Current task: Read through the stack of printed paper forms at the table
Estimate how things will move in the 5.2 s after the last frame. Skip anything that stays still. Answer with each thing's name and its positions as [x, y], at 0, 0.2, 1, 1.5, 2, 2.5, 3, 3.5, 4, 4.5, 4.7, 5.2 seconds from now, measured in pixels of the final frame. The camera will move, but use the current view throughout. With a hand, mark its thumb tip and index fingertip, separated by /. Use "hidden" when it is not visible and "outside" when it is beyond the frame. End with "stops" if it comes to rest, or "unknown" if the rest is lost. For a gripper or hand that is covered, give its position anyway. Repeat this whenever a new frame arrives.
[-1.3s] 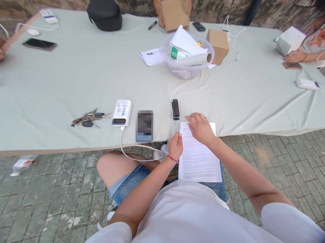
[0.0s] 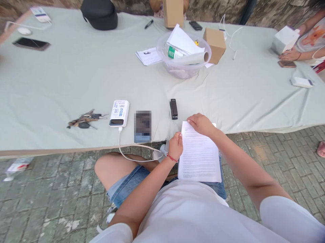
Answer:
stack of printed paper forms: [200, 153] [200, 152] [200, 152] [200, 151] [196, 150] [194, 146] [192, 141] [190, 148] [190, 150] [191, 149] [191, 149] [190, 151]
left hand: [180, 134]/[183, 136] [180, 133]/[182, 135] [182, 128]/[182, 134] [183, 127]/[183, 133] [176, 126]/[177, 133] unknown
right hand: [189, 120]/[186, 123] [188, 121]/[188, 126] [187, 124]/[187, 130] [183, 124]/[185, 129] [184, 122]/[184, 127] [182, 117]/[181, 122] [183, 112]/[181, 116] [162, 100]/[164, 97] [165, 103]/[164, 99] [166, 103]/[165, 101] [167, 103]/[165, 101] [165, 97]/[167, 96]

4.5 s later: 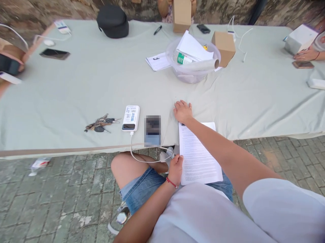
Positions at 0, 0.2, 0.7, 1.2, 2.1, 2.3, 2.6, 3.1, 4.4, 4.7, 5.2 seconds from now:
left hand: [186, 154]/[185, 160] [185, 157]/[186, 156] [185, 165]/[190, 167] [187, 169]/[190, 169] [179, 166]/[179, 163] [180, 166]/[179, 161] [179, 166]/[182, 163] [178, 169]/[178, 164] [177, 168]/[180, 164] [178, 165]/[182, 161] [181, 167]/[182, 162]
right hand: [175, 108]/[174, 106] [175, 108]/[173, 106] [174, 102]/[175, 101] [232, 141]/[227, 140] [212, 156]/[209, 154] [223, 154]/[222, 151] [218, 158]/[216, 155] [214, 157]/[214, 153] [211, 161]/[210, 154] [214, 162]/[212, 157] [211, 159]/[210, 156]

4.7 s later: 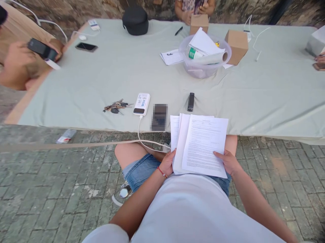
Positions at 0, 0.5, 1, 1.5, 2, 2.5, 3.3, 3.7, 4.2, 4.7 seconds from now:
left hand: [178, 149]/[183, 148] [181, 151]/[183, 148] [183, 152]/[181, 149] [181, 150]/[178, 146] [177, 152]/[176, 150] [181, 152]/[172, 154] [178, 149]/[179, 152] [179, 151]/[175, 153] [178, 149]/[172, 140] [178, 149]/[175, 150]
right hand: [213, 152]/[212, 148] [211, 150]/[210, 147] [225, 150]/[225, 148] [213, 150]/[213, 146] [218, 151]/[217, 146] [212, 149]/[212, 146] [213, 146]/[213, 142] [213, 149]/[211, 145] [224, 151]/[223, 148] [216, 148]/[213, 146]

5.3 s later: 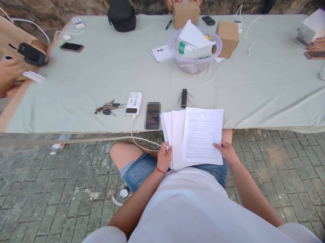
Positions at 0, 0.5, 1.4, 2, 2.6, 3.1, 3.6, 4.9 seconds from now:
stack of printed paper forms: [194, 138] [193, 138] [191, 137] [189, 138] [205, 99] [206, 108] [201, 105] [197, 141]
left hand: [173, 145]/[171, 144] [175, 146]/[171, 138] [175, 143]/[176, 143] [180, 144]/[178, 141] [190, 119]/[187, 112] [191, 114]/[186, 104] [188, 110]/[185, 111] [182, 123]/[181, 128]
right hand: [212, 143]/[212, 141] [209, 143]/[209, 139] [210, 139]/[211, 139] [203, 137]/[203, 134] [211, 115]/[214, 105] [211, 113]/[210, 101] [207, 112]/[205, 107] [214, 137]/[212, 136]

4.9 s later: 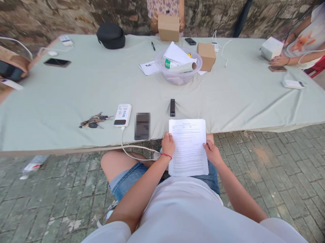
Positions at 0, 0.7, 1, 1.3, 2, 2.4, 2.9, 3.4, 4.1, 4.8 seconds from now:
stack of printed paper forms: [188, 147] [192, 150] [191, 150] [192, 148] [191, 149] [191, 149] [188, 147] [189, 146] [195, 154] [195, 154]
left hand: [172, 131]/[172, 136] [178, 134]/[180, 134] [178, 134]/[180, 135] [178, 134]/[180, 135] [176, 130]/[178, 130] [178, 129]/[179, 131] [171, 127]/[174, 130] [170, 126]/[172, 130] [180, 141]/[179, 147] [181, 141]/[182, 146]
right hand: [203, 142]/[201, 141] [181, 128]/[177, 128] [181, 127]/[178, 126] [185, 121]/[182, 118] [183, 124]/[179, 119] [184, 125]/[179, 121] [187, 122]/[185, 124] [198, 121]/[196, 126] [195, 118]/[192, 116] [188, 121]/[186, 124]

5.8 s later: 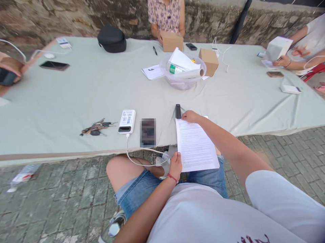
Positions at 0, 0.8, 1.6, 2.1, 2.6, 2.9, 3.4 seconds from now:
stack of printed paper forms: [196, 144] [196, 150] [196, 151] [194, 149] [195, 147] [195, 149] [198, 148]
left hand: [181, 150]/[182, 154] [179, 154]/[181, 157] [178, 156]/[180, 160] [176, 154]/[178, 159] [177, 152]/[179, 156] [176, 145]/[178, 145] [178, 128]/[180, 133]
right hand: [183, 119]/[183, 122] [188, 127]/[179, 126] [187, 121]/[187, 123] [180, 120]/[182, 124] [183, 119]/[187, 122] stops

